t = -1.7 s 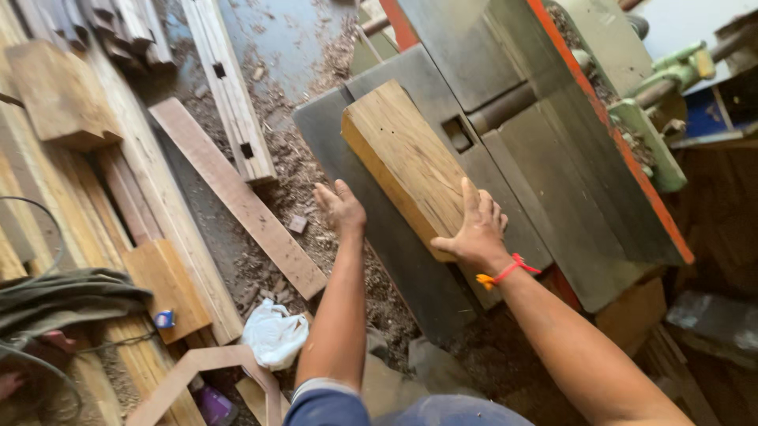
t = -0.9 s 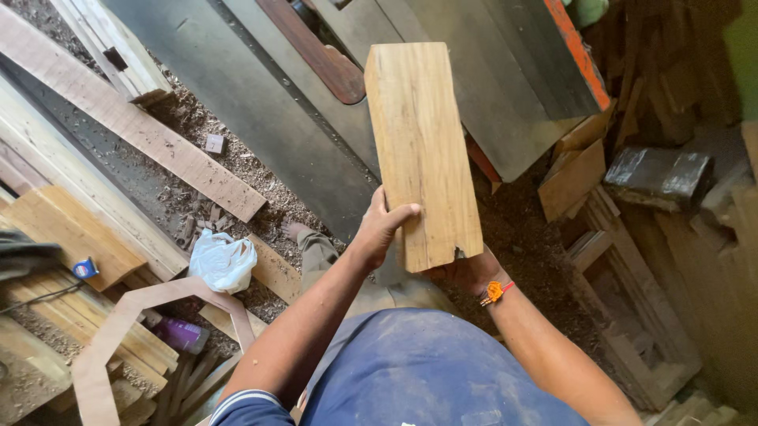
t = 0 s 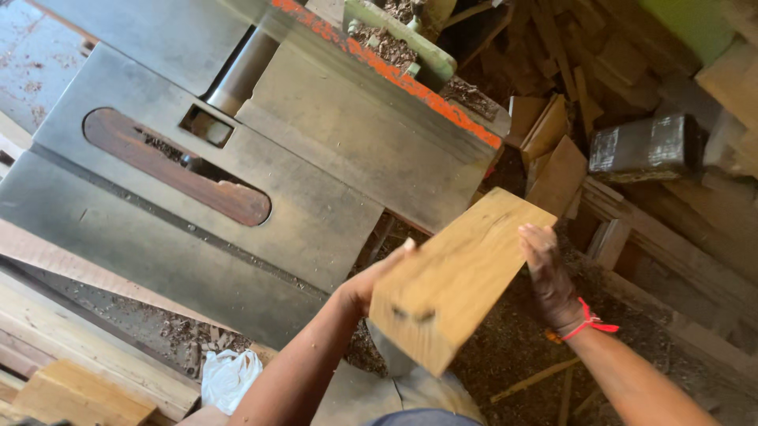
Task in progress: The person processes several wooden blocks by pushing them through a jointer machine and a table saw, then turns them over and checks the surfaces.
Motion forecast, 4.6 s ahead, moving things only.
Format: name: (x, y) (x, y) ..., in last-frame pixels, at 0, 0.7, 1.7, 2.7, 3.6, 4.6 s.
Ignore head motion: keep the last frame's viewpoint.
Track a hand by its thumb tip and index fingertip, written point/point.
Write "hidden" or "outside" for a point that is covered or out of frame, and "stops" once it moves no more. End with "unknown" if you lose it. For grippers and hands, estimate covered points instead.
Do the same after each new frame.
thick light-brown wooden block: (459, 275) (481, 186) (412, 107) (313, 61) (310, 56) (269, 6)
left hand: (405, 242)/(439, 265) (483, 224)/(454, 209) (411, 126)/(390, 139) (310, 63)/(305, 88) (161, 135)/(172, 134) (166, 256)/(176, 270)
right hand: (510, 268)/(517, 236) (507, 233)/(531, 168) (420, 150)/(447, 92) (313, 90)/(341, 34) (312, 95)/(335, 31) (264, 45)/outside

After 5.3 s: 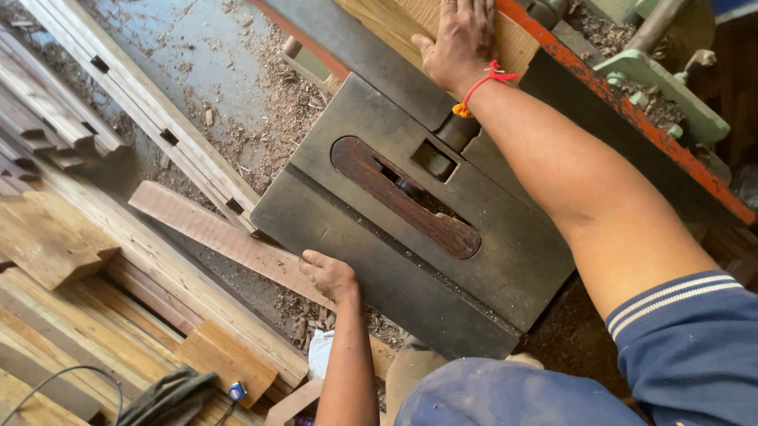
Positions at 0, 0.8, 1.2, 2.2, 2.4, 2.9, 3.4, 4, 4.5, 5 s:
thick light-brown wooden block: (403, 42) (341, 57) (410, 239) (488, 393) (484, 392) (466, 383) (456, 363) (459, 363) (465, 368) (506, 410)
left hand: (305, 252)/(302, 259) (300, 231)/(301, 244) (301, 236)/(289, 244) outside/(496, 404) outside/(499, 403) (472, 418)/(471, 391) (475, 410)/(468, 377) (487, 414)/(463, 377) outside/(455, 383) outside

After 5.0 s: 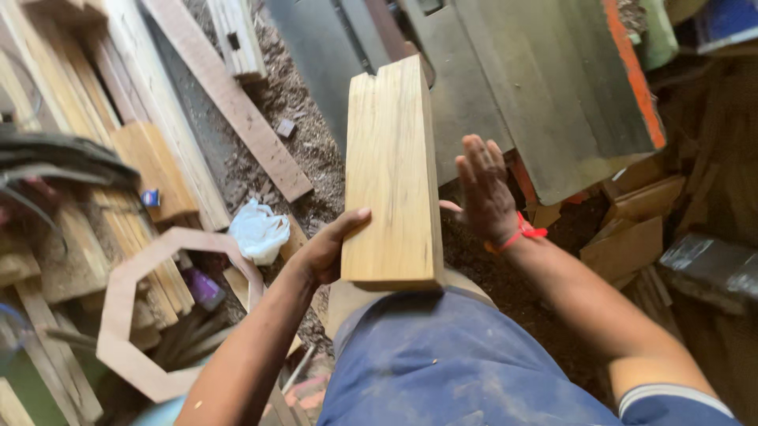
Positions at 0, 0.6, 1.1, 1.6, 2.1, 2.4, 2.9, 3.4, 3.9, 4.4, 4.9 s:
thick light-brown wooden block: (393, 178) (562, 138) (613, 116) (610, 88) (607, 63) (603, 54) (585, 18) outside outside outside (522, 90)
left hand: (363, 215)/(389, 224) (412, 111)/(452, 140) (375, 161)/(390, 177) (347, 119)/(355, 123) (338, 109)/(345, 114) (327, 105)/(333, 109) (320, 84)/(310, 90) (319, 90)/(293, 110) (317, 102)/(286, 114) (333, 81)/(300, 98) (318, 44)/(293, 66)
right hand: (436, 203)/(461, 158) (556, 193)/(625, 146) (590, 154)/(634, 119) (582, 122)/(635, 83) (575, 94)/(627, 53) (572, 81)/(625, 39) (548, 41)/outside outside outside outside (494, 127)/(532, 67)

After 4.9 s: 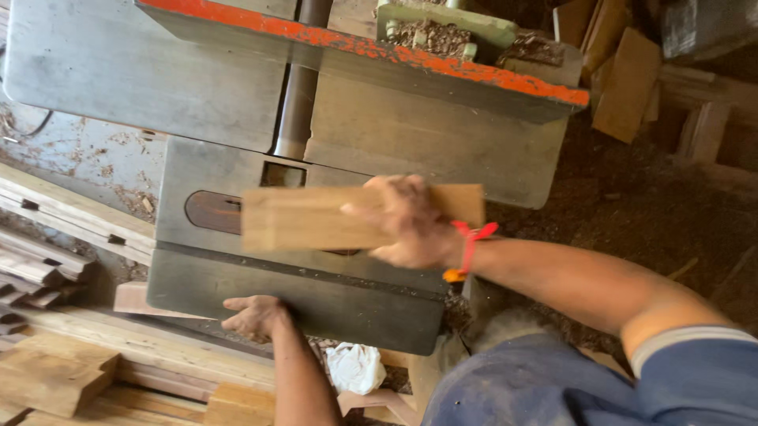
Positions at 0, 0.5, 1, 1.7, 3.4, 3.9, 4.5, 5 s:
thick light-brown wooden block: (361, 218) (474, 119) (483, 125) (385, 101) hidden hidden (195, 186) (300, 258)
left hand: (225, 301)/(229, 323) (224, 300)/(234, 320) (244, 300)/(246, 324) (254, 298)/(249, 321) (268, 264)/(252, 287) (236, 269)/(227, 292) (229, 187)/(153, 193) (336, 327)/(353, 307)
right hand: (376, 254)/(347, 208) (472, 164)/(472, 123) (472, 162)/(467, 123) (373, 134)/(363, 94) unknown

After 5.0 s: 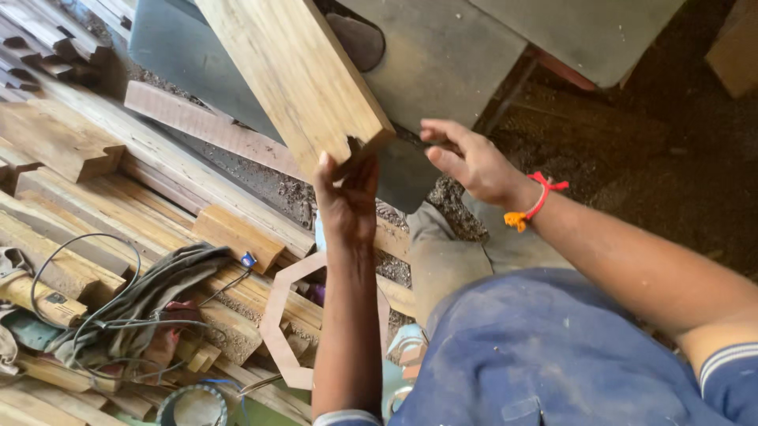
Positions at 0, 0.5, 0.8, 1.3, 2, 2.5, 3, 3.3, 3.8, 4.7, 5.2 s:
thick light-brown wooden block: (296, 71) (376, 145) (388, 143) (381, 140) (375, 138) (383, 137) (362, 140) (344, 155) (347, 153) (364, 178) (361, 175)
left hand: (319, 161)/(343, 153) (357, 243)/(396, 197) (353, 229)/(372, 192) (354, 210)/(379, 162) (365, 205)/(378, 171) (398, 224)/(391, 194) (420, 237)/(398, 210) (416, 231)/(399, 204) (412, 226)/(401, 215) (388, 228)/(388, 216) (383, 229)/(390, 205)
right hand: (433, 156)/(423, 129) (464, 165)/(437, 127) (456, 131)/(435, 123) (441, 101)/(434, 112) (443, 101)/(438, 115) (456, 137)/(437, 127) (444, 212)/(451, 144) (439, 228)/(443, 159) (449, 215)/(448, 178) (447, 226)/(425, 196) (449, 218)/(427, 200)

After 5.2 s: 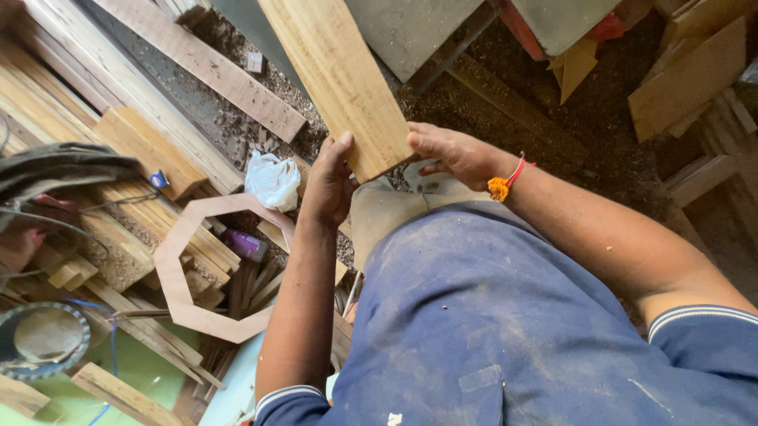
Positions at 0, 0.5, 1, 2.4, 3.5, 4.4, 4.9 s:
thick light-brown wooden block: (336, 73) (323, 80) (328, 87) (359, 101) (358, 102) (337, 81) (340, 81)
left hand: (344, 138)/(355, 127) (356, 142)/(340, 136) (344, 147)/(336, 136) (356, 173)/(384, 153) (348, 168)/(371, 149) (369, 137)/(338, 110) (364, 139)/(341, 109)
right hand: (415, 138)/(395, 128) (399, 197)/(431, 120) (421, 152)/(423, 149) (421, 206)/(433, 128) (410, 151)/(412, 159) (386, 177)/(398, 82) (387, 178)/(399, 78)

